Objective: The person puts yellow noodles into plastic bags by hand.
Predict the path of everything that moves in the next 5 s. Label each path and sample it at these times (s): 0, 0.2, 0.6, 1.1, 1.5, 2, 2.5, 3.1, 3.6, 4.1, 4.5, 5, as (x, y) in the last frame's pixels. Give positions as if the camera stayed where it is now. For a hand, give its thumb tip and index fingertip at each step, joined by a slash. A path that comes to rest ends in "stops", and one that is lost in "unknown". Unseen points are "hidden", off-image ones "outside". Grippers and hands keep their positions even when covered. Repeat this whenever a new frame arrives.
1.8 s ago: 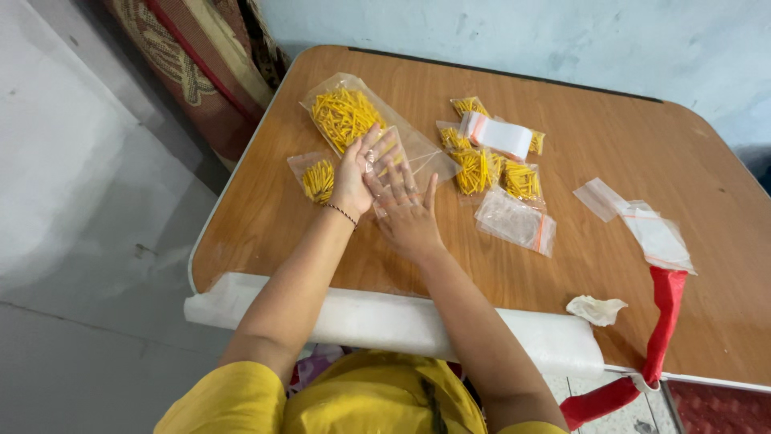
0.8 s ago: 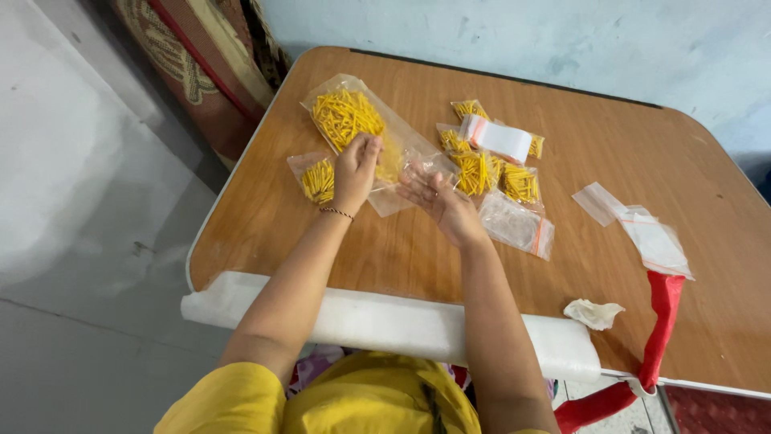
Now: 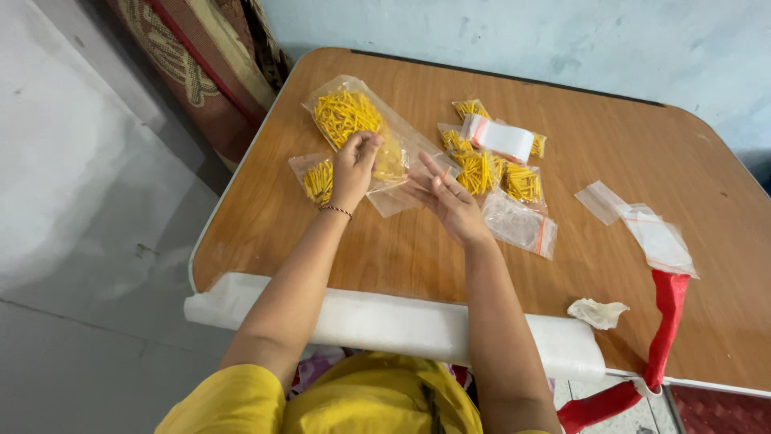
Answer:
small clear zip bag: (400, 163) (400, 164) (405, 168) (406, 178) (408, 178) (409, 178) (400, 168) (394, 166) (371, 155) (377, 163) (377, 148) (377, 151)
left hand: (379, 139)/(381, 145) (377, 137)/(381, 143) (414, 171)/(400, 116) (418, 219)/(432, 177) (417, 217)/(433, 173) (417, 214)/(429, 175) (424, 216)/(430, 184) (409, 144)/(422, 172) (382, 139)/(390, 145) (383, 148)/(397, 150) (373, 144)/(394, 138) (384, 150)/(404, 146)
right hand: (436, 178)/(425, 153) (439, 176)/(423, 151) (472, 166)/(416, 160) (471, 167)/(401, 180) (469, 161)/(413, 191) (463, 164)/(406, 184) (437, 161)/(413, 174) (378, 222)/(386, 180) (367, 226)/(374, 182) stops

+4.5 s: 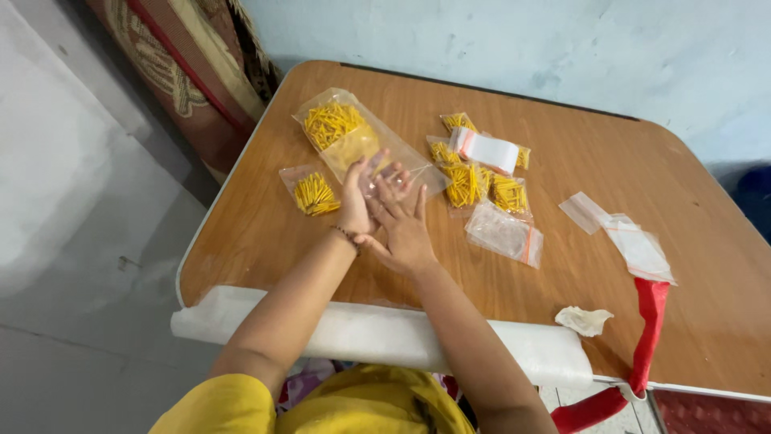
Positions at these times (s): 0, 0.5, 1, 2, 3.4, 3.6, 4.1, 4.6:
small clear zip bag: (367, 160) (367, 162) (307, 150) (283, 150) (297, 150) (298, 150) (301, 151) (312, 149)
large plastic bag of yellow noodles: (354, 142) (354, 142) (354, 142) (354, 142) (354, 163) stops
left hand: (363, 156)/(384, 150) (374, 161)/(394, 158) (310, 138)/(331, 137) (289, 139)/(301, 144) (309, 145)/(315, 150) (311, 145)/(317, 152) (315, 146)/(320, 153) (327, 149)/(329, 154)
right hand: (353, 239)/(362, 195) (356, 235)/(365, 191) (423, 201)/(424, 203) (408, 205)/(403, 190) (383, 222)/(377, 212) (388, 210)/(384, 200) (374, 202)/(380, 202) (383, 200)/(390, 201)

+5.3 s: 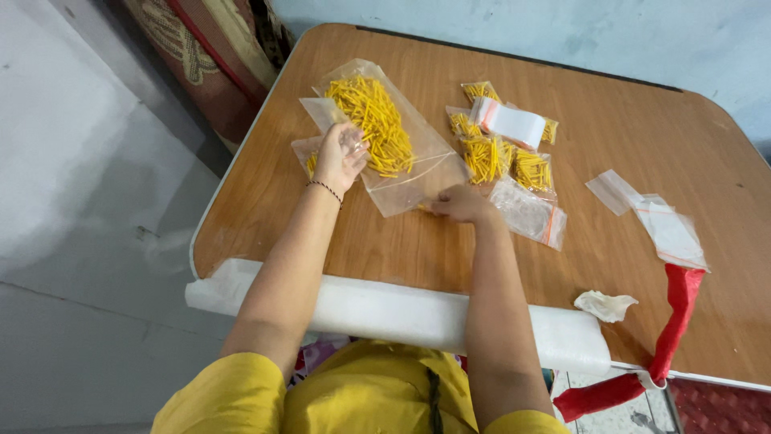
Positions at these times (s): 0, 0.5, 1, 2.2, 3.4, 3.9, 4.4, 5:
small clear zip bag: (331, 123) (339, 126) (370, 147) (375, 151) (324, 135) (327, 137) (319, 127) (333, 138)
large plastic bag of yellow noodles: (382, 133) (382, 133) (382, 133) (382, 133) (382, 133) (382, 130) (383, 131) (404, 143)
short yellow noodle piece: (426, 207) (437, 196) (392, 163) hidden (309, 129) (313, 131) (302, 117) (320, 129)
left hand: (349, 122)/(352, 130) (325, 111)/(355, 120) (365, 125)/(390, 139) (382, 135)/(391, 143) (345, 127)/(347, 131) (350, 132)/(352, 135) (348, 127)/(338, 122) (361, 135)/(361, 138)
right hand: (432, 207)/(439, 214) (445, 197)/(451, 206) (401, 168)/(401, 163) (401, 166)/(396, 155) (444, 165)/(442, 158) (413, 184)/(402, 177) (395, 189)/(405, 185) (405, 189)/(416, 183)

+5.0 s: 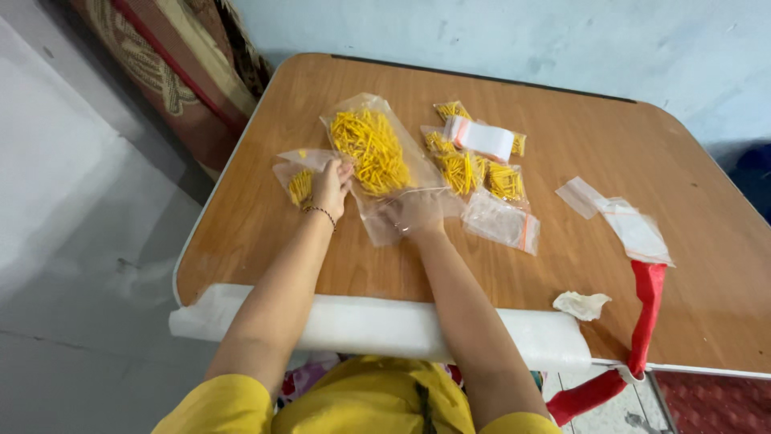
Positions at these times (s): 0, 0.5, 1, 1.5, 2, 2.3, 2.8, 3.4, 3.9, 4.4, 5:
long yellow noodle stick: hidden hidden hidden hidden hidden hidden hidden hidden hidden (398, 224) (420, 242)
right hand: (387, 207)/(397, 201) (395, 199)/(406, 199) (393, 200)/(406, 200) (395, 201)/(405, 201) (396, 201)/(406, 199) (399, 200)/(407, 200) (399, 199)/(405, 196) (400, 205)/(404, 204) (401, 210)/(405, 206) (413, 231)/(414, 230) (439, 240)/(437, 242)

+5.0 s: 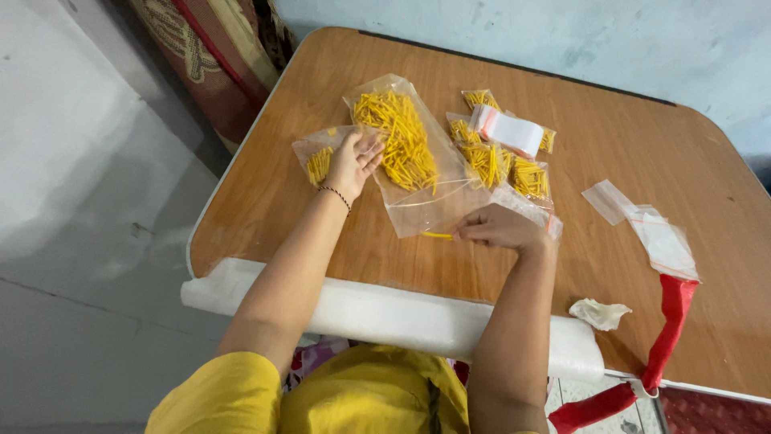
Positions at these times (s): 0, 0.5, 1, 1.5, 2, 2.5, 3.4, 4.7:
small clear zip bag: (342, 139) (394, 152) (411, 164) (418, 165) (422, 164) (421, 156) (435, 154) (462, 146)
long yellow noodle stick: (437, 235) (430, 168) (414, 165) (411, 168) (423, 169) (425, 168) (443, 160) (443, 174)
left hand: (362, 132)/(366, 136) (423, 156)/(415, 144) (428, 165)/(429, 167) (410, 155)/(421, 150) (429, 168)/(425, 164) (429, 167)/(422, 166) (398, 152)/(394, 142) (426, 171)/(423, 162)
right hand: (458, 235)/(454, 237) (437, 181)/(438, 173) (427, 181)/(430, 171) (432, 176)/(431, 165) (439, 173)/(438, 163) (434, 174)/(438, 164) (472, 162)/(460, 160) (494, 158)/(485, 147)

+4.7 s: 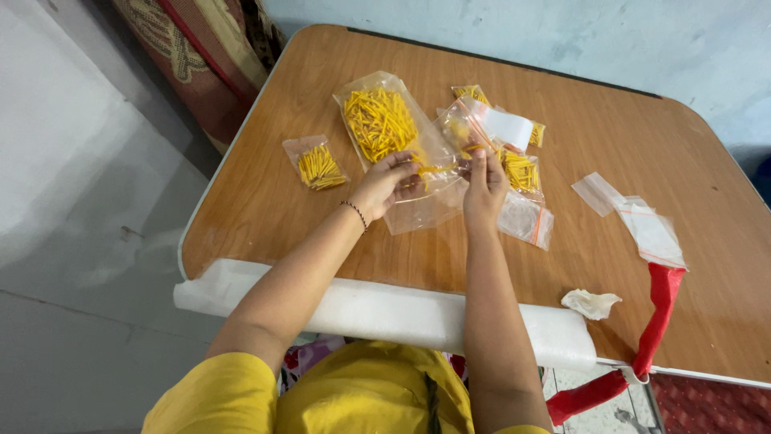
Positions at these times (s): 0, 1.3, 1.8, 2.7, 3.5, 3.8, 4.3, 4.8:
small clear zip bag: (452, 140) (428, 144) (423, 144) (434, 152) (432, 153) (429, 147) (441, 141) (439, 146)
long yellow noodle stick: (434, 169) (412, 166) (405, 163) (410, 166) (403, 158) (403, 159) (436, 176) (446, 179)
left hand: (417, 166)/(414, 157) (402, 153)/(376, 125) (384, 137)/(363, 128) (401, 152)/(389, 132) (401, 162)/(393, 142) (401, 164)/(393, 147) (418, 175)/(407, 162) (420, 173)/(417, 166)
right hand: (484, 152)/(475, 141) (463, 155)/(464, 145) (467, 154)/(453, 154) (453, 157)/(439, 158) (454, 158)/(440, 159) (467, 153)/(482, 129) (473, 156)/(474, 151) (469, 155)/(470, 146)

